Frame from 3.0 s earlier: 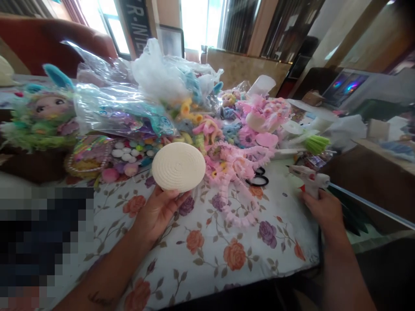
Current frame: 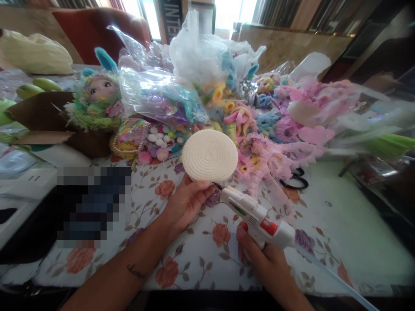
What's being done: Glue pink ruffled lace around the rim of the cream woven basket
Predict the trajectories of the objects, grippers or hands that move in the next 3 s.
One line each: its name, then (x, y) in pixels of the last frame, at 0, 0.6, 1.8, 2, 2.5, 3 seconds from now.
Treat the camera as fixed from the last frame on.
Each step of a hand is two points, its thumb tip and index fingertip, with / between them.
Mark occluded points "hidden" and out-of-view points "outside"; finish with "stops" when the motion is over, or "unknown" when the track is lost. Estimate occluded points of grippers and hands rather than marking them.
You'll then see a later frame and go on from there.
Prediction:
white hot glue gun: (258, 219) (262, 217) (269, 216) (268, 217) (271, 216) (280, 215)
left hand: (211, 180)/(204, 166) (211, 181)/(205, 163) (210, 181)/(204, 160) (211, 181)/(204, 159) (210, 182)/(204, 159) (213, 178)/(198, 153)
right hand: (238, 227)/(242, 250) (242, 224)/(244, 249) (246, 222)/(246, 249) (245, 224)/(246, 251) (246, 222)/(245, 243) (261, 219)/(260, 224)

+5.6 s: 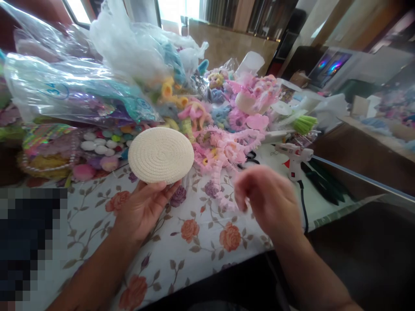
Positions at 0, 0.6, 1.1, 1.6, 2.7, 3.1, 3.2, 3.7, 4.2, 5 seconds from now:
cream woven basket: (161, 155) (159, 155) (165, 157) (171, 159) (177, 161) stops
pink ruffled lace strip: (224, 200) (233, 196) (222, 193) (232, 174) (235, 177) (237, 181) (236, 182) (237, 188) stops
left hand: (171, 180)/(154, 152) (167, 179)/(150, 152) (167, 180)/(155, 156) (174, 184)/(159, 158) (179, 186)/(168, 159) (180, 187)/(168, 159) (179, 187)/(168, 159) (177, 186)/(169, 159) (179, 189)/(169, 159) (185, 190)/(172, 158)
right hand: (242, 169)/(231, 181) (218, 167)/(227, 174) (205, 180)/(208, 187) (190, 195)/(195, 197) (187, 193)/(188, 194) (185, 191)/(187, 192) stops

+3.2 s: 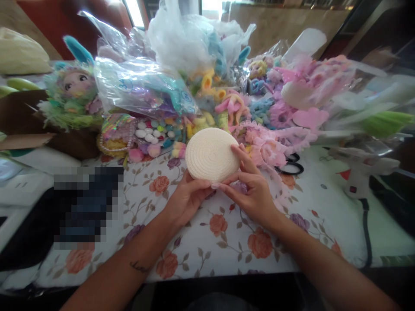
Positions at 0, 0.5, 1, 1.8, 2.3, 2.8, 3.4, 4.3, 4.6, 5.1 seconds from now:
cream woven basket: (213, 155) (213, 154) (212, 155) (212, 155) (210, 155) (209, 153) (213, 155) (221, 161) (226, 158) (229, 156)
pink ruffled lace strip: (278, 186) (279, 193) (279, 194) (279, 195) (279, 196) (281, 195) (281, 194) (276, 190) stops
left hand: (213, 181)/(204, 152) (211, 180)/(204, 152) (213, 183)/(205, 152) (220, 185)/(208, 151) (217, 185)/(202, 151) (217, 184)/(196, 153) (218, 187)/(194, 150) (220, 188)/(208, 158) (219, 185)/(209, 164) (218, 182)/(217, 183)
right hand: (219, 186)/(221, 187) (219, 183)/(222, 186) (220, 182)/(223, 187) (220, 183)/(224, 189) (220, 182)/(226, 189) (220, 180)/(235, 185) (217, 183)/(250, 146) (216, 187)/(241, 146) (219, 184)/(244, 143) (221, 180)/(252, 141)

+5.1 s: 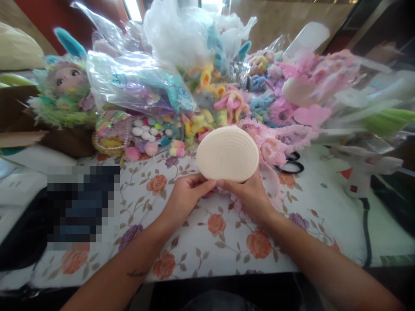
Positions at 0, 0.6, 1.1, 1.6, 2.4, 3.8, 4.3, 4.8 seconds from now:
cream woven basket: (228, 155) (226, 155) (224, 155) (229, 153) (228, 155) (233, 157) (235, 156) (238, 154)
pink ruffled lace strip: (276, 188) (275, 190) (274, 190) (276, 190) (235, 201) stops
left hand: (217, 181)/(216, 182) (217, 179)/(216, 184) (216, 180)/(217, 179) (222, 185)/(220, 181) (215, 176)/(213, 185) (220, 181)/(219, 185) (222, 185)/(201, 167) (193, 177)/(203, 182)
right hand: (219, 179)/(252, 139) (217, 178)/(246, 139) (214, 177)/(236, 141) (220, 178)/(247, 140) (231, 169)/(241, 143) (239, 161)/(235, 150) (242, 161)/(237, 149) (244, 158)/(240, 146)

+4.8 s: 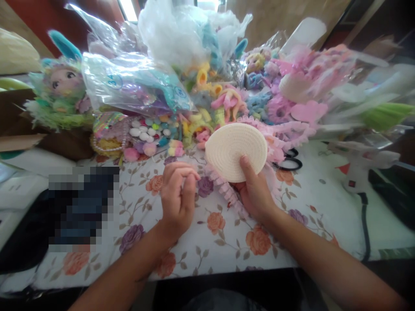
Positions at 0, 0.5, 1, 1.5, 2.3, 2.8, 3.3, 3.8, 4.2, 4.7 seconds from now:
cream woven basket: (236, 152) (239, 149) (235, 151) (211, 152) (200, 145) (204, 145) (199, 144) (194, 142) (190, 141) (192, 139)
white hot glue gun: (362, 163) (362, 163) (362, 163) (362, 163) (362, 163) (362, 163) (368, 160) (390, 180) (256, 182) (249, 195)
pink ruffled lace strip: (232, 198) (236, 194) (235, 196) (238, 200) (208, 182) (265, 185) (247, 191) (229, 196) (216, 201) (212, 200)
left hand: (191, 175)/(201, 180) (202, 170)/(204, 169) (201, 168)/(202, 164) (210, 175)/(202, 154) (204, 169)/(196, 150) (204, 171)/(199, 164) unknown
right hand: (242, 155)/(238, 144) (249, 151)/(238, 144) (244, 153)/(237, 144) (250, 151)/(245, 142) (218, 193)/(211, 190) (209, 208)/(205, 192) (361, 175)/(372, 170) (353, 171)/(353, 178) (239, 199)/(235, 194) (233, 206)/(234, 217)

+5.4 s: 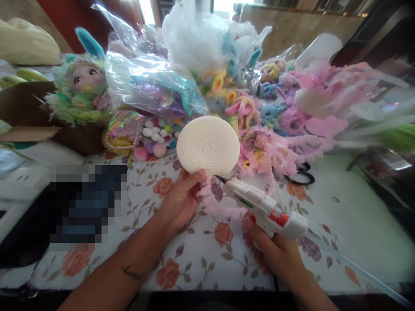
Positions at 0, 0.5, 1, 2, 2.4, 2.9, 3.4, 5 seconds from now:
white hot glue gun: (265, 209) (262, 209) (265, 209) (274, 206) (267, 208) (276, 206) (277, 205) (390, 184)
pink ruffled lace strip: (226, 211) (225, 211) (226, 211) (227, 212) (227, 211) (229, 211) (230, 212) (238, 211)
right hand: (246, 218)/(251, 241) (243, 219)/(251, 240) (244, 220)/(252, 239) (249, 214)/(255, 241) (245, 218)/(255, 239) (250, 213)/(256, 242) (251, 212)/(257, 240) (363, 188)/(363, 192)

